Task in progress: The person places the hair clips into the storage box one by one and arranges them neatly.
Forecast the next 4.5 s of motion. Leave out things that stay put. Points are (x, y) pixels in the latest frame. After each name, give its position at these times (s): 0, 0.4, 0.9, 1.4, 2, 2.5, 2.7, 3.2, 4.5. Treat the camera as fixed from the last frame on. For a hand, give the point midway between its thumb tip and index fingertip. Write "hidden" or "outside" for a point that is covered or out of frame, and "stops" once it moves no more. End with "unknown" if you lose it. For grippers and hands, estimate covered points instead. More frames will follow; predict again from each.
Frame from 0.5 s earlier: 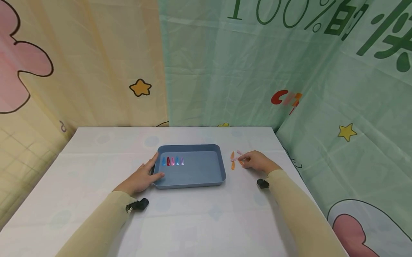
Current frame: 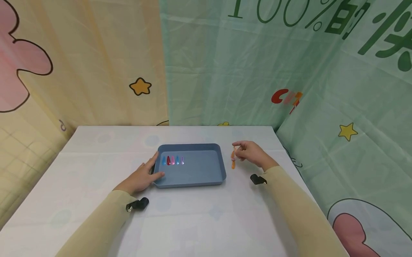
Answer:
orange hair clip: (234, 152) (222, 146) (202, 147) (189, 151) (186, 159) stops
right hand: (233, 150) (219, 146) (200, 146) (186, 152) (184, 158) (184, 160) (185, 160) (185, 160) (188, 150)

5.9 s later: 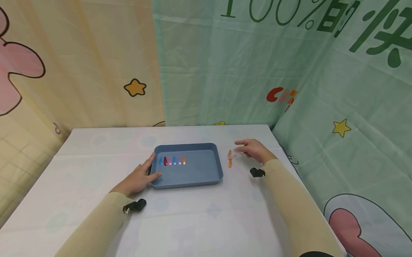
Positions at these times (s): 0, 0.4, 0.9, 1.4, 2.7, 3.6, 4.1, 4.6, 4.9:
light pink hair clip: (238, 151) (238, 151) (238, 151) (239, 151) (239, 152) (238, 152) (238, 151) (236, 143) (232, 142)

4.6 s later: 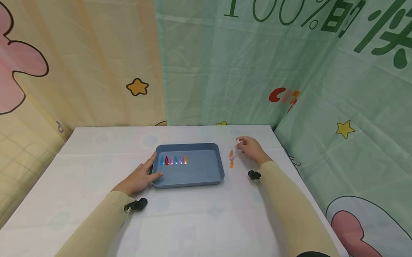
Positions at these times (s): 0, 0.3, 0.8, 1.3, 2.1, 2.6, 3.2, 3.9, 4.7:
light pink hair clip: (238, 143) (234, 142) (220, 143) (206, 145) (192, 152) (191, 156) (190, 159) stops
right hand: (236, 143) (232, 140) (217, 140) (203, 142) (189, 151) (188, 156) (187, 159) stops

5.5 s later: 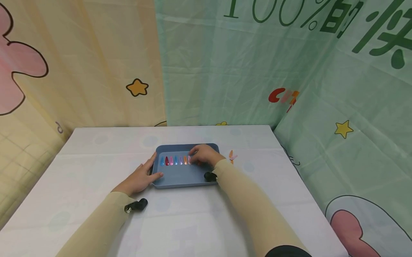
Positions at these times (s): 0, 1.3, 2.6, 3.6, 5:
orange hair clip: (231, 154) (231, 154) (231, 154) (230, 152) (221, 143)
right hand: (188, 159) (232, 153) (230, 153) (228, 154) (219, 142)

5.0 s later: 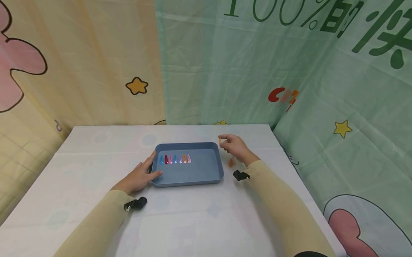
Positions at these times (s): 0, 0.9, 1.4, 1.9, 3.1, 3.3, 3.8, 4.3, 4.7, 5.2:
orange hair clip: (220, 142) (198, 147) (195, 153) (193, 156) stops
right hand: (218, 141) (196, 148) (192, 154) (190, 157) (191, 158) (191, 158) (192, 159) (192, 159) (193, 154) (218, 141)

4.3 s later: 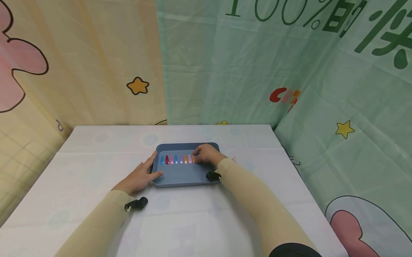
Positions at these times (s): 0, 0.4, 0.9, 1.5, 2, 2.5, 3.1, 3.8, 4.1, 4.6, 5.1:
light pink hair clip: (234, 159) (234, 159) (234, 159) (234, 159) (234, 160) (235, 161) (236, 160) (238, 159) (238, 157) (232, 148) (212, 148)
right hand: (192, 160) (194, 154) (219, 142) (235, 157) (233, 161) (234, 162) (235, 161) (238, 159) (237, 156) (230, 147) (210, 148)

